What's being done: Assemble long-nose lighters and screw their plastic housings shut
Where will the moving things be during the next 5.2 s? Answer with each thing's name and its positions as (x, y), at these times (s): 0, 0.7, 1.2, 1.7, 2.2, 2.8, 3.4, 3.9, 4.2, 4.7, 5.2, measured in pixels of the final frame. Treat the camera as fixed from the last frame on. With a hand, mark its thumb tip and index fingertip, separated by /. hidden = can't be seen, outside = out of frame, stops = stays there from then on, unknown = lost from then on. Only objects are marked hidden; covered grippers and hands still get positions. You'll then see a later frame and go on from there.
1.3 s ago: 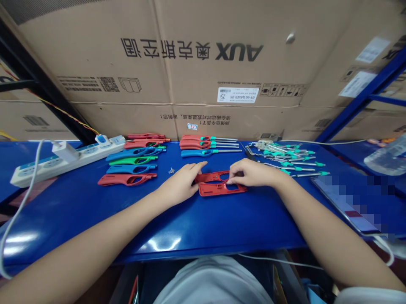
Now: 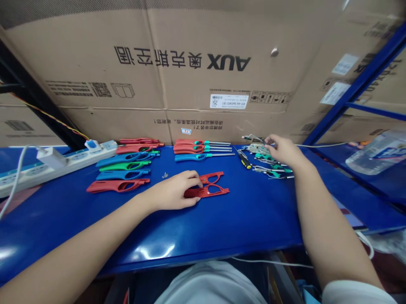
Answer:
metal nozzle tube with green collar and wires: (264, 142) (211, 174) (211, 178) (210, 180) (212, 181) (212, 185) (222, 171) (224, 181) (224, 178) (224, 169) (226, 186)
left hand: (197, 198)/(204, 189) (202, 177)/(203, 164) (204, 178)/(206, 177) (205, 181)/(205, 182) (205, 182)/(204, 182) (209, 189)/(209, 188) (205, 178)/(207, 173) (206, 189)/(206, 186) (205, 188)/(205, 186) (208, 186)/(205, 181) (202, 188)/(204, 187)
right hand: (266, 147)/(264, 145) (210, 176)/(209, 176) (212, 180)/(207, 180) (215, 180)/(208, 179) (212, 184)/(210, 186) (208, 191)/(223, 193) (221, 171)/(240, 173) (224, 182)/(234, 183) (222, 179)/(235, 180) (222, 171)/(231, 173) (224, 188)/(226, 190)

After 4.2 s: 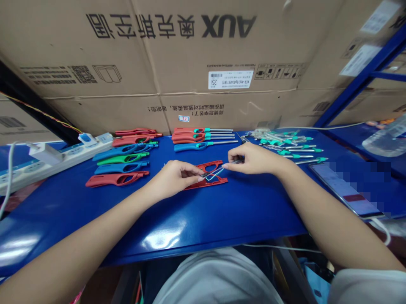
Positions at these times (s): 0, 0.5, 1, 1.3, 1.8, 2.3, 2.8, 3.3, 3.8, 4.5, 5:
metal nozzle tube with green collar and wires: (226, 167) (226, 158) (228, 176) (229, 178) (228, 179) (227, 179) (228, 179) (227, 179) (224, 183) stops
left hand: (205, 179)/(206, 176) (208, 177)/(206, 171) (203, 179)/(205, 177) (202, 180)/(203, 178) (199, 180)/(202, 178) (196, 181)/(198, 184) (196, 186)/(197, 183) (192, 188)/(197, 183) (203, 189)/(209, 180) (204, 189)/(209, 186) (202, 188)/(206, 187)
right hand: (224, 168)/(238, 168) (223, 160)/(234, 162) (227, 178)/(229, 179) (230, 178)/(229, 180) (229, 178)/(231, 181) (231, 177)/(232, 181) (232, 177)/(232, 181) (231, 178)/(232, 182) (218, 180)/(218, 181) (217, 177)/(218, 180) (218, 176)/(218, 177)

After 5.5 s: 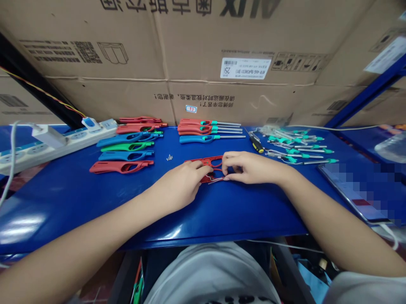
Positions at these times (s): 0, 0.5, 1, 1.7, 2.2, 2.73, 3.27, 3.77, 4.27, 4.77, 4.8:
metal nozzle tube with green collar and wires: (227, 177) (231, 175) (229, 175) hidden hidden hidden (251, 175) stops
left hand: (200, 180)/(213, 175) (200, 181)/(214, 181) (202, 182)/(213, 181) (213, 178)/(214, 180) (212, 181)/(213, 183) (212, 181)/(213, 182) (212, 184)/(211, 183) (210, 183)/(212, 184) (208, 181)/(211, 183) stops
right hand: (226, 179)/(226, 179) (230, 179)/(226, 178) (225, 179)/(229, 182) (225, 178)/(222, 181) (224, 179)/(221, 181) (225, 179)/(222, 183) (256, 137)/(249, 132) unknown

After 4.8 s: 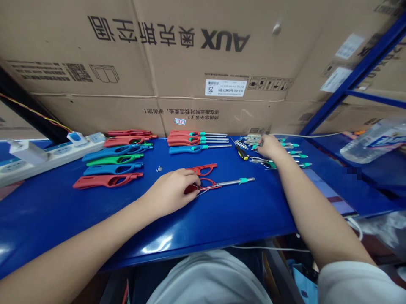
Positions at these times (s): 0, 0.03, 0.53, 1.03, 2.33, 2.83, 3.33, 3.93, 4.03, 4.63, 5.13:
left hand: (198, 189)/(200, 189) (197, 189)/(200, 189) (196, 189)/(200, 187) (196, 187)/(200, 185) (196, 185)/(202, 179) stops
right hand: (259, 148)/(257, 145) (259, 148)/(257, 144) (258, 149)/(255, 149) (250, 149)/(253, 146) (224, 162)/(225, 161) (231, 167)/(223, 166) (234, 161)/(229, 161) (234, 158)/(232, 162) (234, 159)/(232, 163) (232, 162)/(233, 165) (226, 168)/(229, 168)

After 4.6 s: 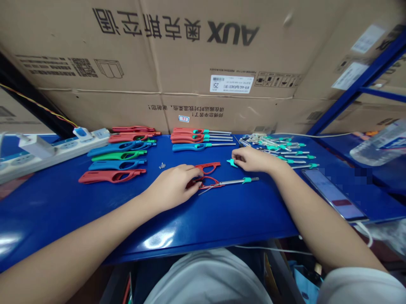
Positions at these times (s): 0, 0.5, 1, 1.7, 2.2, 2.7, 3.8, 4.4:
small green plastic trigger: (231, 162) (227, 163) (207, 182) (202, 181) (202, 181) (201, 181) (204, 185) (213, 181)
left hand: (199, 183)/(204, 179) (199, 182)/(203, 179) (198, 188)/(201, 184) (198, 189)/(199, 182) (197, 190)/(197, 182) (199, 190)/(198, 182) (203, 182)/(204, 187) (201, 189)/(205, 172)
right hand: (235, 161)/(236, 164) (230, 167)/(233, 167) (214, 183)/(214, 185) (212, 181)/(211, 184) (213, 182)/(211, 188) (212, 183)/(212, 187) (210, 187)/(205, 182) (216, 183)/(208, 177)

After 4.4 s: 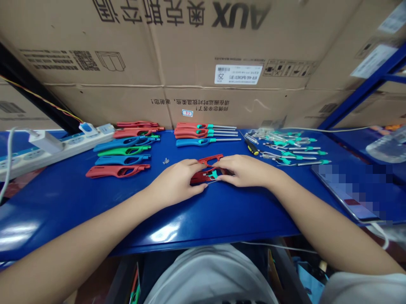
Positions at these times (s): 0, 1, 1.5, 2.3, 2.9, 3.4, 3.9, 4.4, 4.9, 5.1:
clear lighter gas tank: hidden (252, 135) (239, 143) (205, 164) (199, 159) (202, 167) (203, 165) (204, 167) (206, 170) (206, 170)
left hand: (205, 184)/(209, 167) (205, 185)/(212, 182) (204, 187)/(208, 185) (208, 170)/(212, 158) (204, 162)/(205, 163) (210, 167)/(206, 170) (209, 163)/(206, 169) (208, 167)/(207, 169) (211, 171)/(209, 171) (211, 171)/(209, 171)
right hand: (220, 179)/(212, 173) (252, 140)/(252, 140) unknown

